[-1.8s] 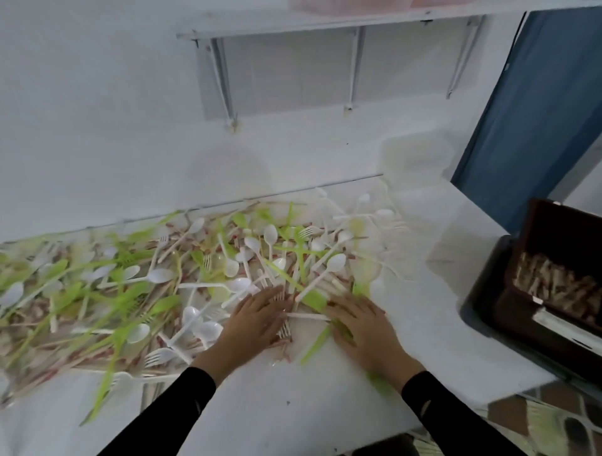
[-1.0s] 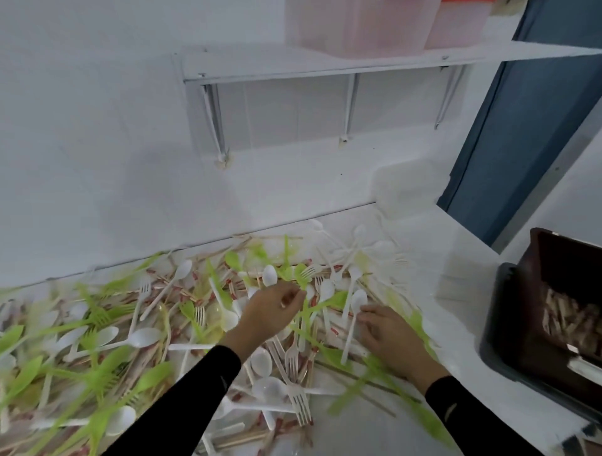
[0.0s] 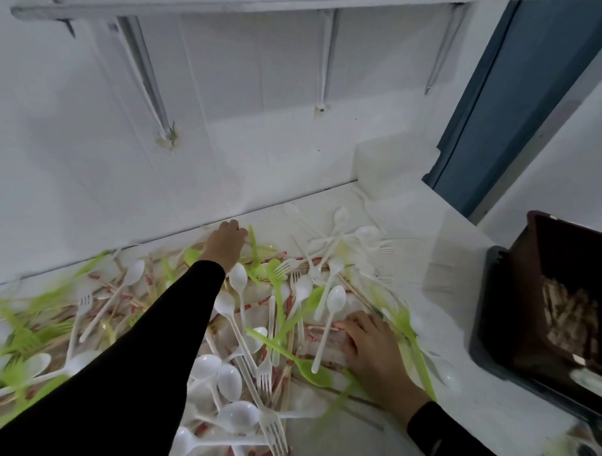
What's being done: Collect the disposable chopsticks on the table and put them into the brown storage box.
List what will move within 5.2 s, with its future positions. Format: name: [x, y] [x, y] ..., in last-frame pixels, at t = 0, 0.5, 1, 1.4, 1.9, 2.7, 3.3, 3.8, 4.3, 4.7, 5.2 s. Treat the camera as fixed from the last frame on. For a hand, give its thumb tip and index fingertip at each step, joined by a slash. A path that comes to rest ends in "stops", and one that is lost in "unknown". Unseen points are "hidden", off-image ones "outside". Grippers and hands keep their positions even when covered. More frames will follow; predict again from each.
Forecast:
bunch of wrapped wooden chopsticks: hidden hidden hidden [252, 234] [274, 264] [259, 262] [247, 200] [234, 240] [197, 199] [194, 228] [202, 236]
bunch of wrapped wooden chopsticks: hidden hidden hidden [334, 340] [370, 305] [360, 310] [385, 299] [406, 329] [315, 237] [296, 271] [297, 282]
left hand: [232, 241]/[240, 235] [247, 255]/[251, 250] [218, 248]/[231, 242] [253, 239]/[254, 240] [276, 272]/[269, 265] [260, 262]/[253, 260] [233, 239]/[250, 225] [251, 254]/[254, 258] [204, 211]/[201, 236] [186, 238]/[184, 245] [185, 254]/[191, 237]
right hand: [347, 335]/[340, 330] [346, 336]/[342, 336] [343, 343]/[336, 340] [345, 344]/[338, 333] [374, 312]/[376, 302] [357, 316]/[358, 314] [372, 300]/[384, 307] [352, 294]/[356, 311] [299, 238]/[312, 254] [265, 276]/[274, 271] [257, 282]/[266, 281]

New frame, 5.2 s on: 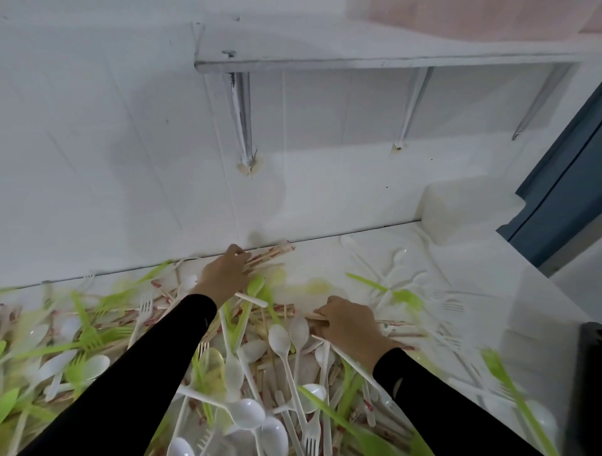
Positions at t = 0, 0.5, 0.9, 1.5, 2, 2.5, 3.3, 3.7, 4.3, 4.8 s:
bunch of wrapped wooden chopsticks: [259, 259] [262, 265] [259, 243] [350, 289] [371, 334] [372, 307] [311, 281] [309, 338] [323, 355] [314, 339]
bunch of wrapped wooden chopsticks: [353, 325] [349, 329] [346, 283] [474, 317] [576, 350] [447, 424] [415, 320] [375, 351] [464, 308] [389, 406]
left hand: [241, 275]/[248, 258] [235, 274]/[242, 275] [235, 263]/[240, 249] [346, 305]/[348, 312] [371, 350]/[359, 348] [368, 324]/[356, 334] [326, 299]/[329, 303] [321, 371]/[306, 373] [321, 385]/[307, 379] [309, 372]/[295, 371]
right hand: [311, 318]/[319, 317] [314, 317]/[322, 318] [340, 286]/[345, 290] [454, 324]/[438, 327] [564, 329]/[531, 339] [437, 425]/[424, 412] [415, 332]/[425, 346] [363, 349]/[377, 359] [452, 291]/[445, 294] [374, 408]/[393, 430]

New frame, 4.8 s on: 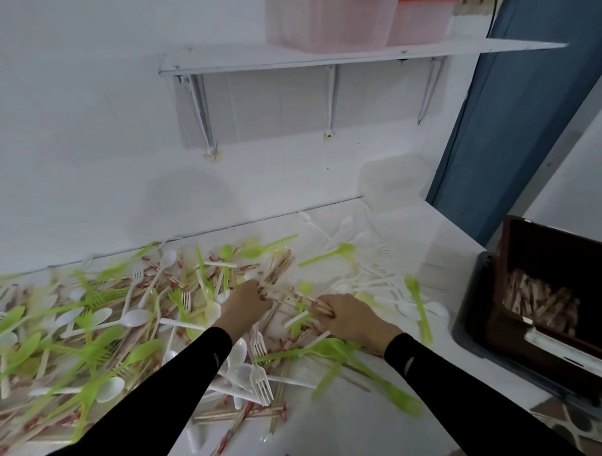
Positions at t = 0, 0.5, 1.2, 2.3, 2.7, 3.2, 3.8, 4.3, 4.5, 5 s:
bunch of wrapped wooden chopsticks: [271, 276] [288, 282] [272, 257] [275, 288] [277, 281] [257, 240] [288, 282] [272, 264] [243, 240] [272, 278]
bunch of wrapped wooden chopsticks: [322, 307] [333, 294] [347, 304] [348, 258] [312, 304] [321, 320] [348, 261] [317, 276] [333, 252] [348, 275]
left hand: [269, 301]/[257, 300] [288, 295]/[279, 300] [272, 273]/[262, 275] [279, 317]/[265, 311] [280, 313]/[270, 306] [266, 249]/[270, 255] [292, 297]/[284, 300] [277, 275]/[271, 281] [256, 246]/[255, 255] [282, 288]/[279, 290]
right hand: [312, 310]/[325, 321] [331, 296]/[345, 307] [340, 302]/[350, 315] [345, 264]/[347, 272] [311, 311]/[313, 303] [312, 328]/[312, 318] [328, 258]/[331, 258] [316, 283]/[309, 272] [321, 251]/[318, 248] [331, 275]/[332, 294]

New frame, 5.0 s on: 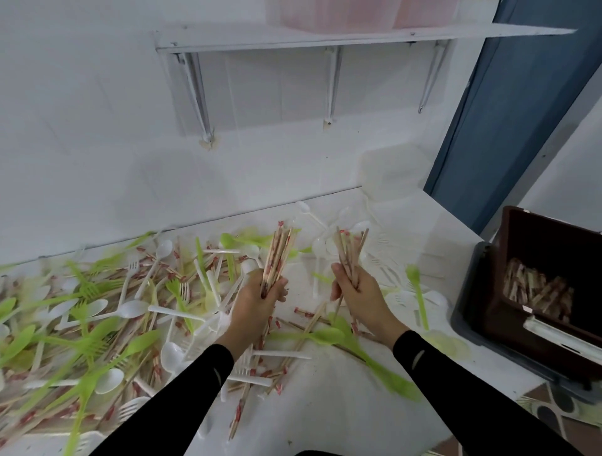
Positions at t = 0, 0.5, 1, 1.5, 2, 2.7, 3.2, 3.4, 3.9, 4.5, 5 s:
bunch of wrapped wooden chopsticks: [273, 268] [313, 306] [273, 265] [280, 290] [272, 348] [315, 329] [359, 215] [411, 205] [554, 191] [537, 280] [533, 279]
bunch of wrapped wooden chopsticks: [350, 265] [345, 335] [364, 289] [338, 336] [339, 315] [399, 301] [486, 264] [545, 253] outside [561, 292] [565, 293]
left hand: [283, 279]/[280, 280] [303, 323]/[306, 318] [276, 289]/[268, 287] [284, 310]/[271, 315] [270, 361]/[264, 355] [305, 329]/[305, 326] [357, 202]/[370, 201] [404, 189]/[415, 188] [541, 178]/[547, 179] [522, 310]/[519, 269] [515, 298]/[529, 281]
right hand: [334, 265]/[334, 284] [347, 357]/[361, 340] [373, 305]/[380, 304] [337, 342]/[338, 330] [340, 323]/[355, 320] [378, 294]/[382, 309] [460, 242]/[450, 255] [508, 229]/[502, 241] outside/[597, 220] [551, 285]/[552, 294] [552, 301]/[548, 283]

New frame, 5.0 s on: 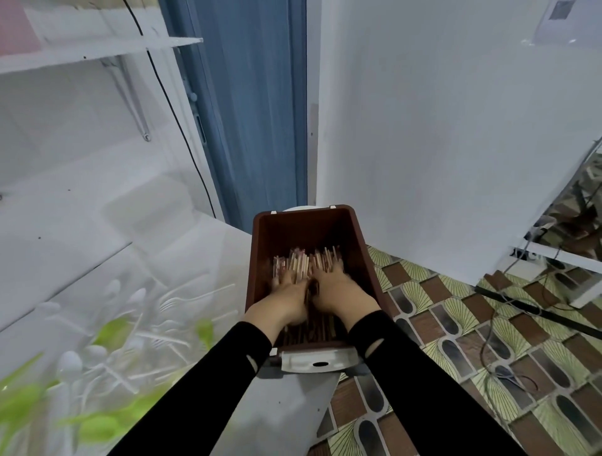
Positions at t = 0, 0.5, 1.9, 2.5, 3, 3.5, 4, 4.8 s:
bunch of wrapped wooden chopsticks: [296, 282] [299, 283] [291, 308] hidden hidden hidden hidden hidden
bunch of wrapped wooden chopsticks: [325, 280] [328, 281] [314, 309] hidden hidden hidden hidden hidden
left hand: [297, 303]/[306, 276] [306, 300]/[308, 285] [144, 374]/[164, 367] outside outside outside outside outside
right hand: [320, 292]/[316, 272] [330, 282]/[330, 272] [192, 328]/[190, 329] outside outside outside outside outside

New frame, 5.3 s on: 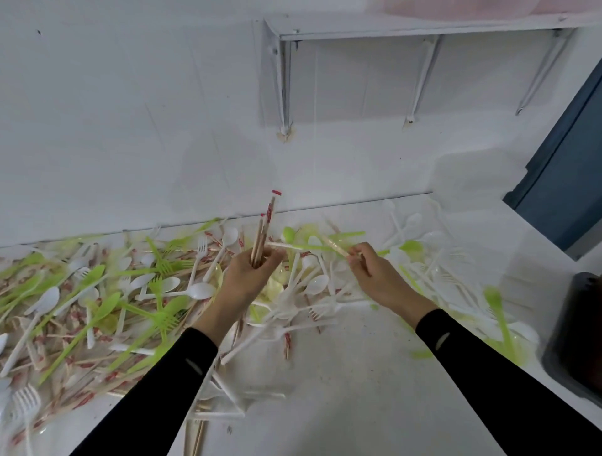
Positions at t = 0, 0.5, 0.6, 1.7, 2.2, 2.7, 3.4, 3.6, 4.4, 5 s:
bunch of wrapped wooden chopsticks: [261, 240] [303, 268] [304, 269] [265, 228] [254, 268] [251, 253] [238, 272] [243, 259] [271, 246] [270, 243]
bunch of wrapped wooden chopsticks: [346, 253] [330, 283] [333, 282] [389, 228] [344, 267] [280, 270] [342, 272] [351, 266] [294, 297] [325, 281]
left hand: [282, 247]/[279, 263] [307, 273]/[304, 275] [303, 277]/[301, 274] [273, 229]/[286, 237] [271, 266]/[275, 282] [257, 272]/[247, 284] [234, 298]/[231, 302] [247, 276]/[240, 283] [277, 267]/[266, 268] [273, 264]/[263, 264]
right hand: [348, 256]/[350, 260] [342, 305]/[325, 295] [348, 306]/[332, 295] [377, 223]/[368, 225] [336, 274]/[333, 284] [287, 276]/[295, 287] [350, 280]/[348, 275] [360, 275]/[361, 273] [294, 298]/[294, 287] [329, 285]/[327, 279]

